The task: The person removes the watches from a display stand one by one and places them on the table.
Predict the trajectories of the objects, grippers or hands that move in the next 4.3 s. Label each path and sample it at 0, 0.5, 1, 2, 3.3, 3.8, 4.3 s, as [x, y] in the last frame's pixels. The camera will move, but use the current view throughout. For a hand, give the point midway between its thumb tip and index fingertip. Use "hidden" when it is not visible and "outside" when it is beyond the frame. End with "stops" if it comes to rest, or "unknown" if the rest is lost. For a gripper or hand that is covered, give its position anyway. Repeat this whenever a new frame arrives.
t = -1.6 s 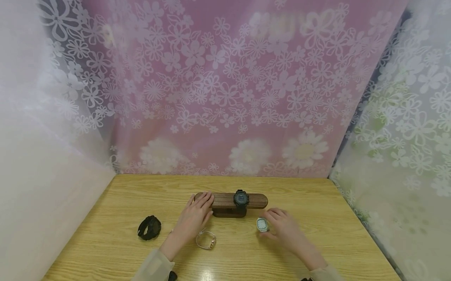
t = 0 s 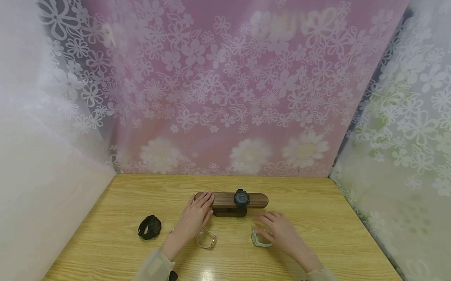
black round digital watch: [242, 198] [242, 198] [241, 198] [253, 199] [278, 201] [285, 205] [294, 215]
right hand: [258, 224] [257, 211] [244, 196] [253, 199] [276, 200] [283, 204] [294, 214]

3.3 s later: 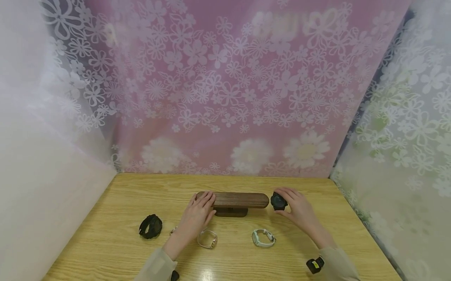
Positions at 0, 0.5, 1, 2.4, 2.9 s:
black round digital watch: [278, 201] [286, 205] [295, 215] [295, 233] [294, 234]
right hand: [277, 200] [284, 204] [295, 214] [292, 234] [289, 232]

